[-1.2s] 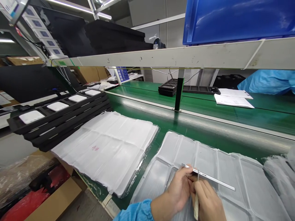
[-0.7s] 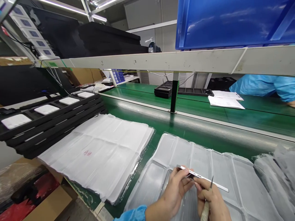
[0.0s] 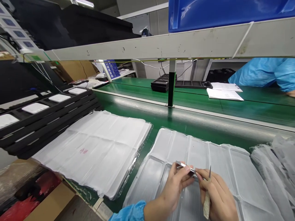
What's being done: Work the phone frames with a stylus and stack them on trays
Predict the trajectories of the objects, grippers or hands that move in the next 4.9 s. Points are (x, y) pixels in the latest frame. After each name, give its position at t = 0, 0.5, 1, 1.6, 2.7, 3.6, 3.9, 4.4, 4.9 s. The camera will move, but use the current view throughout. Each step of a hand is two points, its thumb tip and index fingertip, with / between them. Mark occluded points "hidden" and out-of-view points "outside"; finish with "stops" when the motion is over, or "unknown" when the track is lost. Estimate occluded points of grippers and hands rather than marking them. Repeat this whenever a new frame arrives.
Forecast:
beige-handled stylus tool: (208, 195) (208, 198) (209, 198) (208, 197) (208, 197) (204, 198) (207, 193) (205, 183) (200, 185)
left hand: (189, 165)/(184, 166) (189, 168)/(184, 165) (189, 168)/(184, 166) (189, 167)/(185, 165) (185, 169)/(185, 158) (169, 154)/(187, 162) (168, 153)/(187, 162) (168, 153)/(186, 161) (169, 153)/(189, 161)
right hand: (204, 180)/(199, 184) (203, 184)/(198, 186) (201, 182)/(198, 185) (199, 181)/(197, 186) (195, 180)/(199, 190) (194, 183)/(189, 168) (196, 181)/(187, 172) (193, 178)/(189, 175) (190, 181)/(185, 178)

